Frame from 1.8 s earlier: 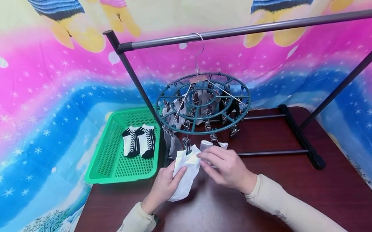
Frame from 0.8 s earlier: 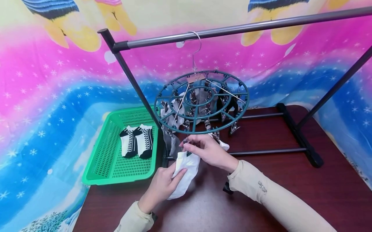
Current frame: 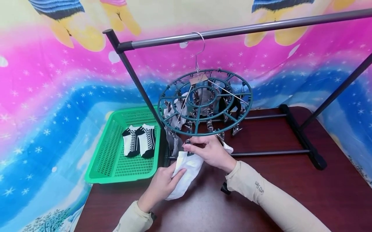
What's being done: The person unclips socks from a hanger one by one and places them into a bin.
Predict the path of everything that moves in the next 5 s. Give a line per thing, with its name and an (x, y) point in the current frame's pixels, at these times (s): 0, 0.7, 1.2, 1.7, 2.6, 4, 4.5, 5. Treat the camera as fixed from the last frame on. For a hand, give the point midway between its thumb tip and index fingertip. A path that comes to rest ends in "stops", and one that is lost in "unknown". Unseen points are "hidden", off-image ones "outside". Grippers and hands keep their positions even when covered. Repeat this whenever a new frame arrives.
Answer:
white ankle sock: (186, 174) (181, 177) (165, 176) (137, 151) (125, 116) (139, 122) (146, 132) (145, 132)
left hand: (187, 170) (182, 174) (164, 167) (132, 139) (120, 110) (140, 121) (132, 127) (138, 135)

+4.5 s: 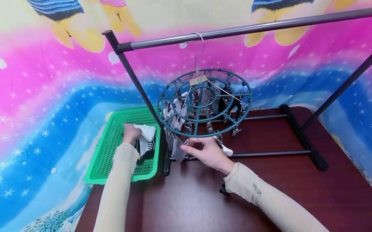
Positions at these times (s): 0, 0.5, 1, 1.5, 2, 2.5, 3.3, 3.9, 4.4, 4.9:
white ankle sock: (146, 132) (145, 133) (144, 129) (146, 133) (143, 131) (144, 131) (147, 134) (130, 135) stops
left hand: (132, 128) (139, 135) (138, 135) (143, 136) (151, 135) (151, 137) (151, 130) (170, 149) (174, 151) (170, 124)

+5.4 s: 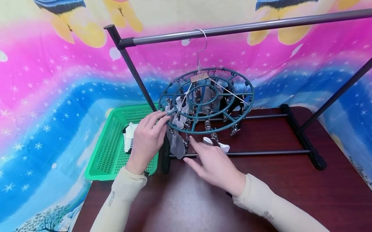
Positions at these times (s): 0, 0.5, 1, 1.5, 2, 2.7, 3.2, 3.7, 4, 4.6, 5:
white ankle sock: (220, 146) (220, 146) (220, 146) (181, 150) (177, 159) (170, 169) (170, 171) (172, 170) (173, 169) (174, 171) (168, 169)
left hand: (169, 119) (164, 115) (175, 142) (184, 152) (175, 158) (170, 159) (170, 162) (173, 162) (171, 162) (170, 167) (163, 166)
right hand: (188, 151) (235, 103) (231, 116) (222, 125) (221, 126) (199, 156) (179, 142) (176, 141) (176, 139) (178, 140) (180, 138)

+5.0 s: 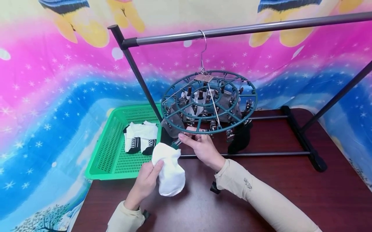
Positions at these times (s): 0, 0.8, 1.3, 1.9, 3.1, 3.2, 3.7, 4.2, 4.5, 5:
white ankle sock: (170, 169) (135, 141) (131, 133) (143, 132) (140, 138) stops
left hand: (165, 166) (133, 141) (127, 122) (146, 125) (137, 144) (136, 145) (138, 144) (140, 147) stops

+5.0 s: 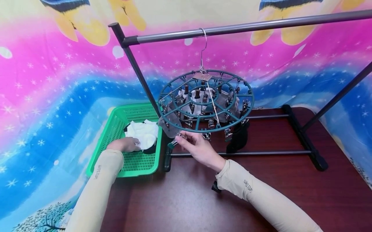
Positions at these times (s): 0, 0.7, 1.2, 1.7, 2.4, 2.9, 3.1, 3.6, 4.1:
left hand: (142, 145) (149, 156) (144, 172) (145, 172) (144, 173) (145, 172) (144, 173) stops
right hand: (177, 139) (180, 139) (181, 141) (191, 141) (210, 137) (223, 133) (229, 131) (241, 119) unknown

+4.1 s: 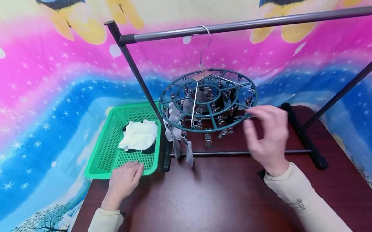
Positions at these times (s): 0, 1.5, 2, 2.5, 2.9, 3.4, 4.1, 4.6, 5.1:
gray ankle sock: (189, 153) (189, 153) (203, 151) (213, 160) (189, 168) (181, 172) (168, 174) (175, 172) (176, 171)
round teal clip hanger: (208, 100) (212, 94) (209, 95) (209, 96) (209, 95) (210, 98) (210, 98) (209, 100) (213, 99)
left hand: (140, 174) (147, 166) (200, 153) (210, 153) (192, 158) (182, 168) (170, 171) stops

